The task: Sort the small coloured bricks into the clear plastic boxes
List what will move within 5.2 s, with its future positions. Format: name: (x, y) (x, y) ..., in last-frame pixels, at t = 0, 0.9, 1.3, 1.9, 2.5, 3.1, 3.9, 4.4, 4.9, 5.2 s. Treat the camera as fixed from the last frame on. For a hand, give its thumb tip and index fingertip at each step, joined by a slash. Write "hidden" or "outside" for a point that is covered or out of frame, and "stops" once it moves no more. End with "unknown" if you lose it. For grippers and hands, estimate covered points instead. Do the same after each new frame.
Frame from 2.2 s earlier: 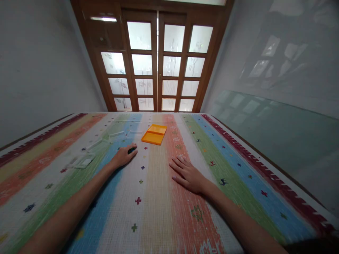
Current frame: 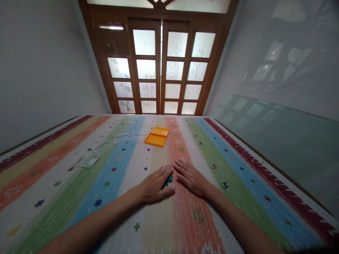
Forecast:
pile of small coloured bricks: (167, 181) (166, 182) (165, 182) (167, 179) (168, 180) (166, 176) (159, 180) stops
left hand: (175, 192)/(174, 170) (171, 182)/(174, 183) (173, 190)/(175, 169) (171, 185)/(175, 174) (175, 182)/(176, 170) (171, 184)/(176, 179) (149, 150)/(147, 167) (136, 163)/(135, 168) (135, 162)/(136, 166) (135, 161)/(134, 169)
right hand: (177, 177)/(173, 166) (177, 176)/(173, 166) (177, 176)/(174, 163) (177, 176)/(175, 163) (178, 176)/(173, 164) (178, 176)/(173, 165) (178, 177)/(173, 165) (179, 173)/(174, 166) (174, 154)/(172, 153) (163, 149)/(160, 145)

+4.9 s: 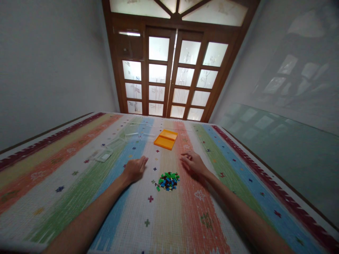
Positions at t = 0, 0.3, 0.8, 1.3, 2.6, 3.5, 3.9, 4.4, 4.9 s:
orange hinged plastic box: (166, 139) (166, 139) (166, 141) (170, 150) stops
clear hinged plastic box: (148, 135) (148, 135) (148, 135) (148, 135) (148, 135) (149, 139) (150, 150) (149, 153) (149, 154)
left hand: (145, 161)/(145, 165) (145, 160)/(143, 168) (147, 160)/(143, 169) (147, 161)/(143, 170) (147, 157)/(146, 160) (146, 145)/(150, 145) (147, 160)/(151, 161) (148, 166)/(151, 168) (141, 148)/(142, 150)
right hand: (182, 158)/(180, 156) (171, 152)/(169, 147) (171, 150)/(170, 152) (178, 162)/(177, 165) (178, 165)/(176, 168) (179, 165)/(177, 167) (178, 165)/(177, 167) (179, 165)/(177, 168) (179, 166)/(176, 164)

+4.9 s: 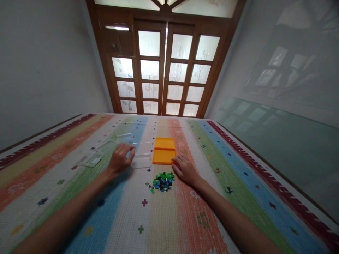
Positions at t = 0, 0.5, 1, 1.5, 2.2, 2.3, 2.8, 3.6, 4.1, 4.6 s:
clear hinged plastic box: (124, 134) (125, 133) (117, 124) (166, 156) (175, 156) (179, 155) (185, 158) stops
clear hinged plastic box: (107, 144) (107, 144) (107, 144) (107, 144) (107, 144) (107, 144) (107, 144) (108, 145) (128, 138) (179, 165)
left hand: (132, 149)/(134, 152) (124, 143)/(125, 143) (123, 133)/(124, 131) (162, 173)/(166, 173) (172, 174)/(178, 172) (169, 170)/(174, 165) (114, 145)/(117, 140) (108, 150)/(108, 151) (128, 146)/(130, 146) (170, 185)/(176, 187)
right hand: (173, 165)/(171, 163) (173, 164)/(170, 162) (176, 162)/(172, 156) (172, 174)/(166, 166) (179, 173)/(177, 175) (181, 171)/(180, 174) (191, 171)/(191, 175) (189, 171)/(190, 175) (187, 170)/(182, 161) (182, 184)/(177, 181)

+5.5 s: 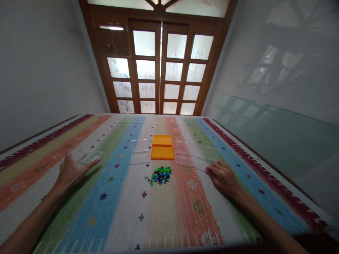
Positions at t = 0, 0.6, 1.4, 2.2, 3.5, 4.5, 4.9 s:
clear plastic box with white label: (89, 157) (88, 158) (106, 140) (151, 152) (138, 149) (140, 150) (143, 153)
left hand: (98, 157)/(70, 150) (98, 159)/(73, 152) (115, 150)/(97, 132) (153, 168)/(143, 144) (141, 162)/(136, 144) (145, 163)/(138, 144) (147, 165)/(142, 147)
right hand: (208, 169)/(207, 173) (206, 170)/(205, 173) (198, 166)/(196, 162) (166, 161)/(165, 158) (158, 178)/(155, 178) stops

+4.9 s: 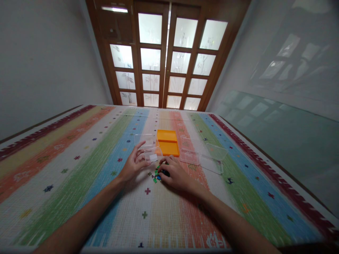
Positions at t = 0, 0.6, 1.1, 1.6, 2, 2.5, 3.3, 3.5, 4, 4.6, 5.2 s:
clear plastic box with white label: (150, 151) (149, 150) (149, 150) (149, 150) (149, 150) (149, 150) (149, 150) (149, 150) (154, 154) (162, 159) (156, 157)
left hand: (151, 162)/(146, 142) (151, 160)/(145, 142) (151, 160)/(145, 142) (151, 160)/(146, 141) (151, 160)/(146, 142) (151, 160)/(147, 142) (151, 160)/(145, 141) (151, 160)/(146, 141) (156, 166)/(151, 146) (162, 175)/(157, 148) (159, 167)/(155, 147)
right hand: (160, 174)/(157, 175) (160, 175)/(157, 175) (162, 175)/(158, 176) (162, 178)/(159, 178) (164, 180)/(158, 179) (163, 179)/(159, 181) (161, 177)/(159, 178) (162, 175)/(160, 177) (169, 160)/(167, 161) stops

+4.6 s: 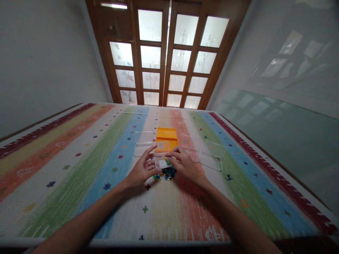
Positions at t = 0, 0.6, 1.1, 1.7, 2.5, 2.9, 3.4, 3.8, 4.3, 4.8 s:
clear plastic box with white label: (162, 156) (156, 154) (153, 150) (153, 151) (153, 151) (153, 151) (156, 154) (162, 157) (163, 158) (166, 159)
left hand: (162, 171)/(157, 145) (159, 163)/(155, 144) (158, 160)/(153, 144) (157, 161)/(152, 144) (157, 160)/(152, 145) (157, 161)/(152, 145) (160, 164)/(156, 147) (164, 169)/(160, 151) (165, 172)/(163, 152) (167, 174)/(165, 154)
right hand: (169, 158)/(164, 158) (170, 159)/(165, 158) (175, 173)/(172, 176) (174, 177)/(173, 178) (175, 176)/(172, 175) (176, 176)/(173, 176) (171, 165)/(169, 162) (171, 160)/(170, 160) (167, 165)/(162, 165) (166, 165)/(160, 163)

